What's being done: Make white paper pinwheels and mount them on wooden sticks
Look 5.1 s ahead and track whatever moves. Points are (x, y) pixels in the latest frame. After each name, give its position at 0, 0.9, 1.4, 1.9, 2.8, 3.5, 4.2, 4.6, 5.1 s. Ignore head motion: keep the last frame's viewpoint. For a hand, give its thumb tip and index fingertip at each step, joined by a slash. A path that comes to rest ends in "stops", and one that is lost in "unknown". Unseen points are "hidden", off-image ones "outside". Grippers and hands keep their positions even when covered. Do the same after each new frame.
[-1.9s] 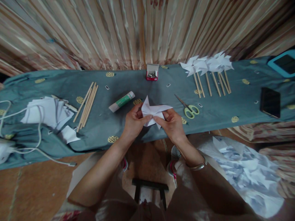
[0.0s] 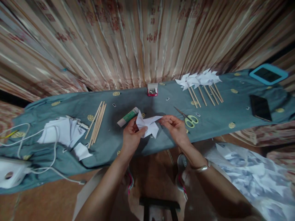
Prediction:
white paper pinwheel: (148, 125) (142, 125) (141, 125) (140, 124) (138, 124) (134, 122) (144, 121) (150, 122) (160, 125)
small metal thumbtack: hidden hidden hidden hidden hidden (155, 98) (161, 116) (164, 128) (162, 130)
left hand: (149, 127)/(142, 117) (143, 127)/(136, 117) (142, 127)/(136, 117) (140, 127)/(135, 118) (138, 127)/(133, 117) (133, 124)/(128, 116) (144, 123)/(138, 115) (151, 124)/(145, 116) (164, 128)/(157, 119)
right hand: (160, 120)/(161, 119) (150, 93)/(149, 94) (151, 93)/(150, 94) (151, 93)/(151, 93) (151, 93)/(150, 93) (154, 98)/(155, 98) (161, 132)/(159, 134) (166, 128)/(165, 129) (162, 131)/(163, 132)

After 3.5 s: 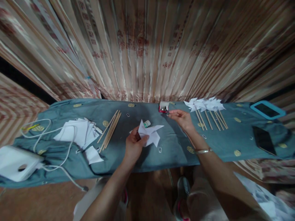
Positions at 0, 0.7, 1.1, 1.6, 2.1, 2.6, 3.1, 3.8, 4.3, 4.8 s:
white paper pinwheel: (150, 134) (158, 134) (163, 136) (173, 141) stops
small metal thumbtack: (168, 115) (172, 132) (175, 144) stops
left hand: (150, 135)/(145, 127) (159, 136)/(153, 128) (165, 138)/(158, 129) (177, 144)/(169, 135) stops
right hand: (167, 114)/(167, 114) (171, 147)/(168, 149) (177, 144)/(175, 145) (174, 146)/(175, 148) (176, 147)/(177, 146) (177, 147)/(178, 146) (177, 147)/(177, 146) (177, 147)/(178, 147) (177, 147)/(178, 147) (176, 146)/(176, 146)

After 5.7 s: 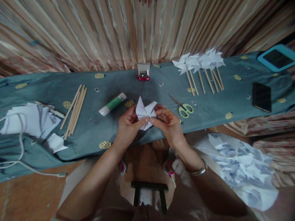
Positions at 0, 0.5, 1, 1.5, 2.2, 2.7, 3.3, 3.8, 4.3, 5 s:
white paper pinwheel: (147, 114) (150, 117) (150, 118) (150, 119) (147, 115) (148, 116) (148, 114) (147, 113) (149, 112) (151, 114)
small metal thumbtack: (150, 117) (151, 118) (151, 118) (151, 119) (148, 116) (151, 117) (162, 112) (163, 113) (151, 122) (154, 117)
left hand: (151, 118)/(146, 107) (153, 119)/(149, 115) (152, 120)/(149, 117) (152, 120)/(149, 118) (150, 117)/(147, 114) (154, 118)/(150, 116) (148, 115)/(146, 113) (147, 114)/(146, 111) (150, 114)/(149, 112) (153, 117)/(151, 113)
right hand: (149, 120)/(156, 114) (150, 120)/(151, 118) (149, 122)/(153, 119) (149, 122)/(153, 120) (153, 118)/(157, 111) (153, 119)/(152, 119) (162, 114)/(162, 114) (164, 117)/(161, 114) (153, 125)/(152, 124) (156, 119)/(156, 121)

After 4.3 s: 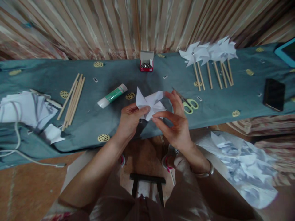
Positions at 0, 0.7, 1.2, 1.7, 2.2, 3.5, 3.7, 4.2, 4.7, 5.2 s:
white paper pinwheel: (151, 106) (152, 107) (152, 108) (151, 106) (140, 100) (143, 104) (142, 103) (143, 103) (146, 105) (152, 110)
small metal thumbtack: (153, 117) (156, 112) (155, 112) (163, 109) (166, 109) (160, 117) (160, 116) (158, 116) (162, 112) (155, 114)
left hand: (152, 108)/(150, 105) (155, 111)/(153, 106) (157, 111)/(153, 108) (154, 109)/(151, 106) (143, 103)/(140, 99) (145, 106)/(143, 101) (145, 106)/(143, 101) (146, 106)/(143, 101) (148, 108)/(146, 104) (157, 113)/(153, 110)
right hand: (155, 119)/(154, 118) (158, 114)/(158, 115) (157, 114)/(157, 116) (164, 108)/(164, 110) (168, 110)/(165, 112) (162, 117)/(159, 118) (162, 118)/(160, 116) (160, 117)/(158, 119) (164, 114)/(162, 115) (156, 116)/(156, 115)

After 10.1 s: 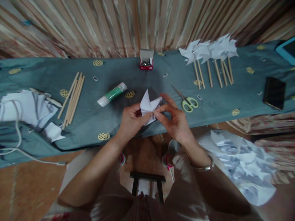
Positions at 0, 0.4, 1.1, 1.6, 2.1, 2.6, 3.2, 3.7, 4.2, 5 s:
right hand: (155, 114)/(155, 115) (155, 112)/(156, 112) (155, 111)/(162, 96) (155, 111)/(156, 106) (154, 112)/(156, 111) (153, 111)/(154, 110) stops

